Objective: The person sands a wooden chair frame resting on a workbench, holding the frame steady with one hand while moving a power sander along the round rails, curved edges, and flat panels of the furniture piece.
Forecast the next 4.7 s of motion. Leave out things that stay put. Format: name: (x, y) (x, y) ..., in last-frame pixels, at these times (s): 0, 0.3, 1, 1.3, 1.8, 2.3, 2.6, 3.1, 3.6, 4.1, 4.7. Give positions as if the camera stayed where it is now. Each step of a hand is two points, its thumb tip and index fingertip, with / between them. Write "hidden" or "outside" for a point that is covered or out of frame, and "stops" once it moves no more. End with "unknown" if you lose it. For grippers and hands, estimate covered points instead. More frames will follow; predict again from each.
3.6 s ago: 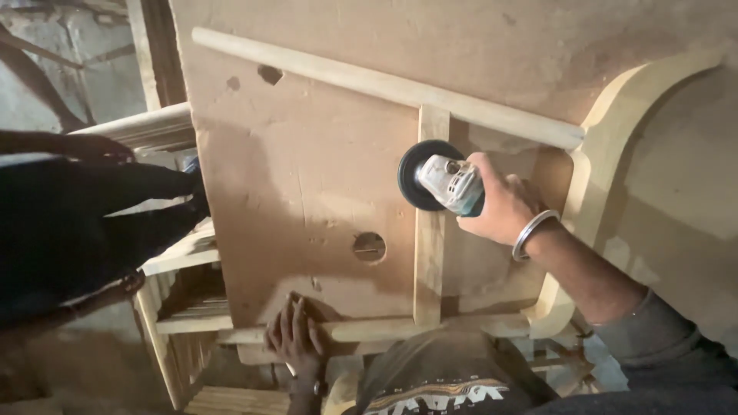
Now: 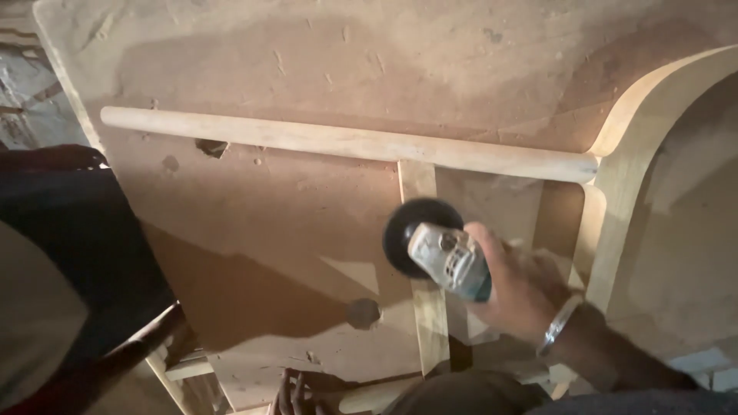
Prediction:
teal and silver power sander: (441, 250) (448, 288) (419, 217) (420, 212) (446, 280) (443, 280) (546, 295) outside outside outside outside
wooden chair side frame: (428, 294) (428, 294) (428, 294) (428, 294) (428, 294) (428, 294) (428, 294) (428, 294) (461, 358) (423, 286) (429, 274)
right hand: (464, 295)/(463, 225) (455, 331)/(464, 249) (436, 259)/(445, 194) (440, 256)/(448, 188) (477, 323)/(476, 254) (492, 313)/(471, 245) (573, 332)/(576, 271) (726, 237)/outside outside outside outside

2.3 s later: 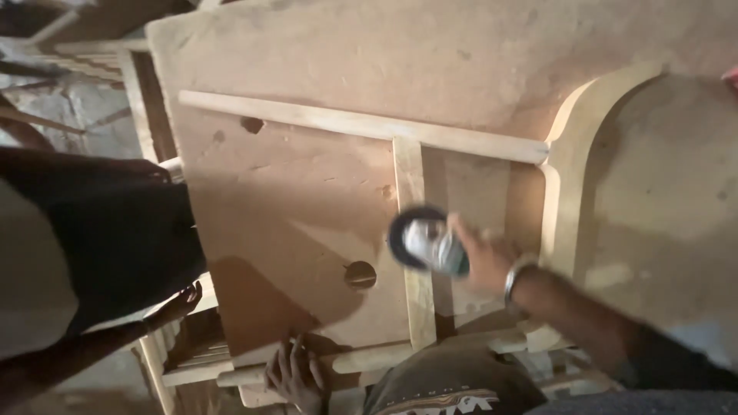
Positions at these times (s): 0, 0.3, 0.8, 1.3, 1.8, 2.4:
teal and silver power sander: (429, 242) (511, 272) (688, 226) (727, 166) (725, 151) (715, 152)
wooden chair side frame: (413, 207) (413, 207) (413, 207) (402, 219) (392, 195) (407, 164)
left hand: (311, 354)/(298, 336) (358, 364)/(345, 350) (414, 351)/(398, 334) (503, 409)/(485, 381) (473, 343)/(470, 335) (512, 348)/(515, 337)
right hand: (464, 276)/(455, 217) (532, 311)/(536, 252) (665, 259)/(734, 213) (687, 199)/outside (685, 181)/outside (679, 174)/outside

